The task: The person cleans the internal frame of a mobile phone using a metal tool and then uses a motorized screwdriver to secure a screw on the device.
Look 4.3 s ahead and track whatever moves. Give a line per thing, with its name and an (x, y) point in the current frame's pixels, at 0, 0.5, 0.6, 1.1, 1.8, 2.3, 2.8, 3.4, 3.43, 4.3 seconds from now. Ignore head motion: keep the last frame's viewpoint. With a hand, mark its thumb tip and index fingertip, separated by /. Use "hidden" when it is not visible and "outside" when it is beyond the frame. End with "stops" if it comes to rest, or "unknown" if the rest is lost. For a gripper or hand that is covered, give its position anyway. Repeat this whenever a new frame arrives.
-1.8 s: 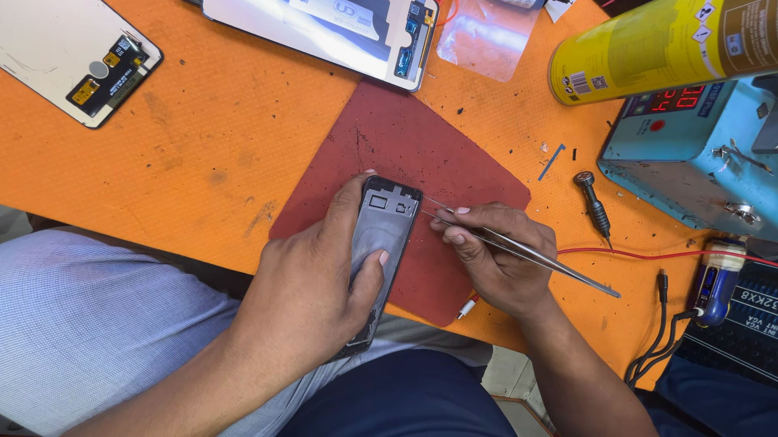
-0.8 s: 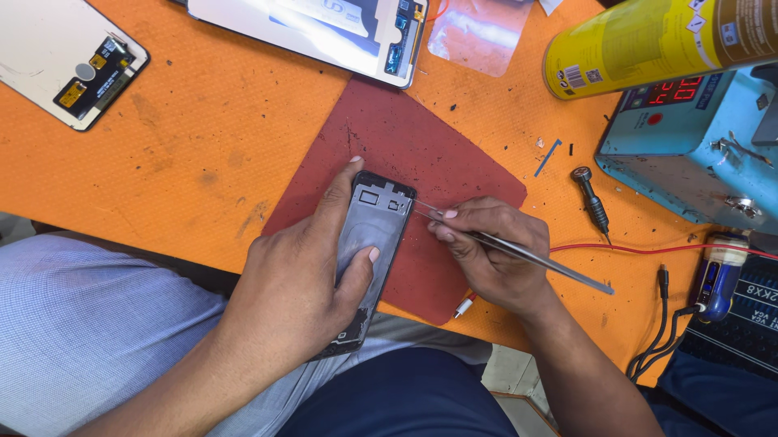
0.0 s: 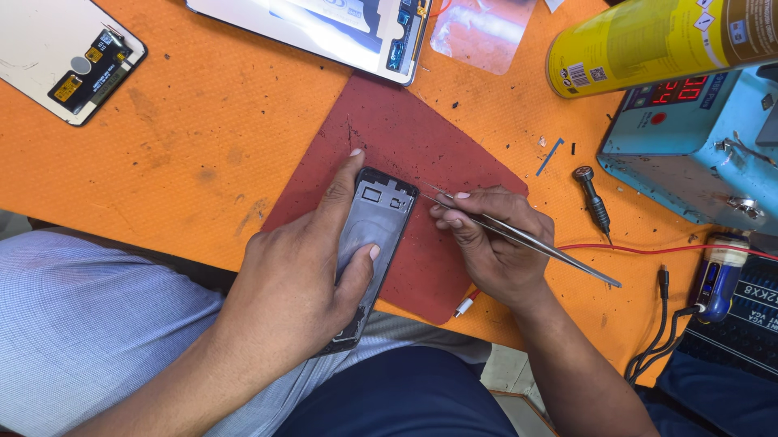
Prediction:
black phone frame with silver inner plate: (366, 260) (367, 259) (366, 259) (366, 258) (362, 256) (363, 256) (363, 258) (363, 271) (363, 271) (351, 269)
metal tweezers: (520, 237) (513, 246) (515, 244) (518, 241) (535, 256) (475, 286) (509, 305) (502, 276) (500, 275) (493, 269)
left hand: (367, 255)/(350, 149) (369, 253)/(347, 148) (369, 254)/(348, 150) (371, 251)/(350, 146) (368, 249)/(339, 148) (356, 217)/(336, 186) (355, 223)/(332, 194) (372, 235)/(358, 180) (371, 236)/(357, 180) (362, 231)/(356, 172)
right hand: (449, 216)/(460, 199) (440, 217)/(455, 209) (440, 218)/(455, 211) (446, 214)/(458, 203) (465, 227)/(474, 219) (457, 254)/(439, 218) (475, 269)/(468, 250) (460, 250)/(466, 236) (460, 247)/(466, 234) (450, 234)/(456, 233)

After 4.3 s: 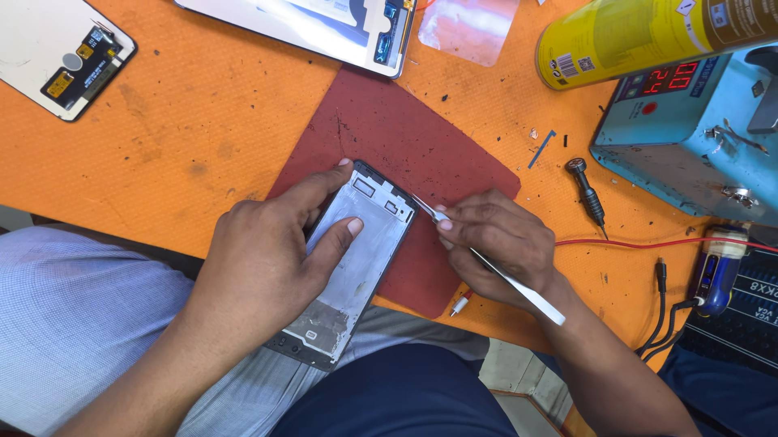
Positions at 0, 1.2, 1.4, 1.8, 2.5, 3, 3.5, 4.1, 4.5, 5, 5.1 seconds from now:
black phone frame with silver inner plate: (343, 263) (339, 263) (342, 261) (344, 262) (338, 266) (334, 267) (337, 266) (333, 268) (334, 267) (319, 258) (320, 253)
metal tweezers: (486, 262) (480, 237) (478, 232) (480, 231) (473, 187) (464, 184) (506, 202) (470, 189) (472, 187) (463, 126) (459, 137)
left hand: (353, 225)/(347, 167) (358, 220)/(349, 164) (356, 223)/(348, 168) (358, 226)/(349, 172) (355, 231)/(347, 165) (352, 229)/(344, 166) (355, 226)/(344, 168) (354, 230)/(343, 169) (354, 228)/(345, 167) (312, 215)/(299, 169) (309, 211)/(290, 164)
right hand: (443, 228)/(448, 227) (436, 220)/(435, 209) (431, 212)/(430, 203) (430, 207)/(431, 200) (388, 176)/(396, 161) (382, 174)/(389, 166) (422, 197)/(440, 173) (388, 181)/(402, 162) (387, 173)/(404, 168) (454, 192)/(477, 187) (455, 194)/(480, 194)

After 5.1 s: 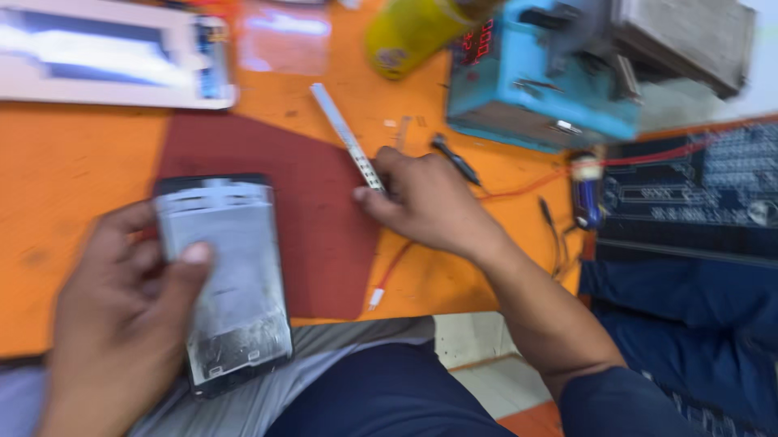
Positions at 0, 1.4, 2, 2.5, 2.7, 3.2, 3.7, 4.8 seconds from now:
black phone frame with silver inner plate: (226, 282) (285, 192) (302, 190) (286, 195) (291, 195) (287, 203) stops
metal tweezers: (350, 142) (396, 133) stops
blue and white motorized screwdriver: (586, 189) (599, 187) (591, 190) (538, 258) (510, 293) (332, 294) (271, 328) (292, 328)
left hand: (205, 244)/(178, 204) (214, 198)/(228, 170) (237, 204)/(267, 183) (247, 264)/(185, 185) (248, 268)/(190, 188) (241, 259)/(210, 222) (215, 230)/(247, 220) (228, 237)/(250, 230)
right hand: (359, 194)/(384, 188) (587, 230)/(584, 212) (588, 189)/(621, 165) unknown

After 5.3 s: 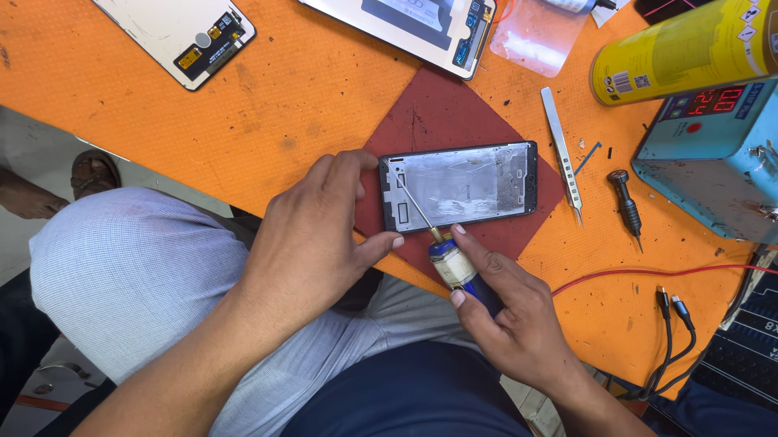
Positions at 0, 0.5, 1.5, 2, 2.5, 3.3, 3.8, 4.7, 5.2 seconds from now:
blue and white motorized screwdriver: (466, 279) (462, 278) (463, 276) (465, 275) (465, 276) (468, 282) (468, 286) (471, 292) (471, 295)
right hand: (457, 296)/(459, 229) (452, 294)/(455, 228) (455, 292)/(456, 228) (457, 290)/(456, 226) (457, 294)/(454, 228) (460, 299)/(453, 234) (462, 306)/(456, 241) (462, 313)/(456, 246) (463, 314)/(456, 251)

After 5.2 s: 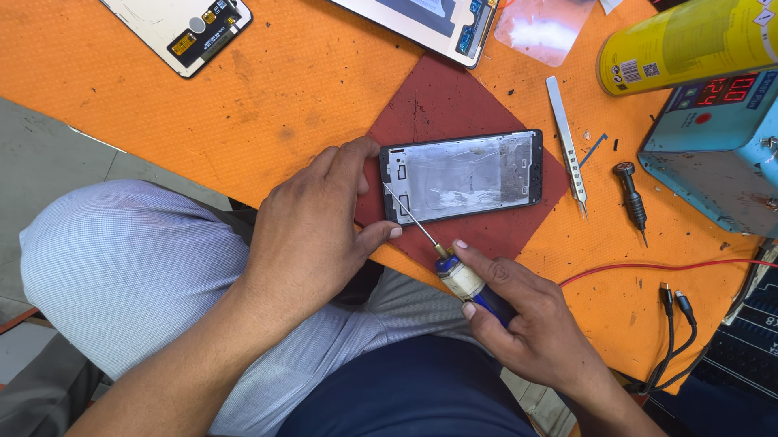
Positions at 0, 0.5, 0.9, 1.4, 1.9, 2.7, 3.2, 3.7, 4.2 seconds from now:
blue and white motorized screwdriver: (474, 290) (476, 295) (478, 299) (479, 300) (482, 303) (486, 310) stops
left hand: (398, 234)/(371, 153) (397, 234)/(371, 154) (393, 237)/(371, 152) (393, 234)/(371, 152) (392, 235)/(370, 153) (383, 230)/(372, 150) stops
right hand: (465, 309)/(459, 245) (469, 314)/(462, 249) (472, 320)/(465, 254) (474, 323)/(465, 255) (480, 325)/(467, 258) (482, 332)/(467, 266) stops

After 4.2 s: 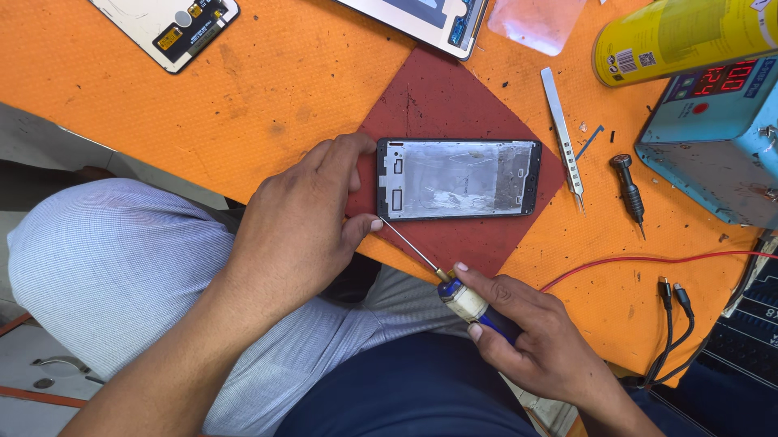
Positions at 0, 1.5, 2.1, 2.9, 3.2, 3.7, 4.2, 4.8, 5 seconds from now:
blue and white motorized screwdriver: (478, 311) (450, 328) (450, 326) (451, 316) (452, 311) stops
right hand: (477, 333)/(461, 268) (446, 346)/(447, 282) (446, 345)/(447, 280) (447, 335)/(448, 271) (448, 331)/(450, 264) stops

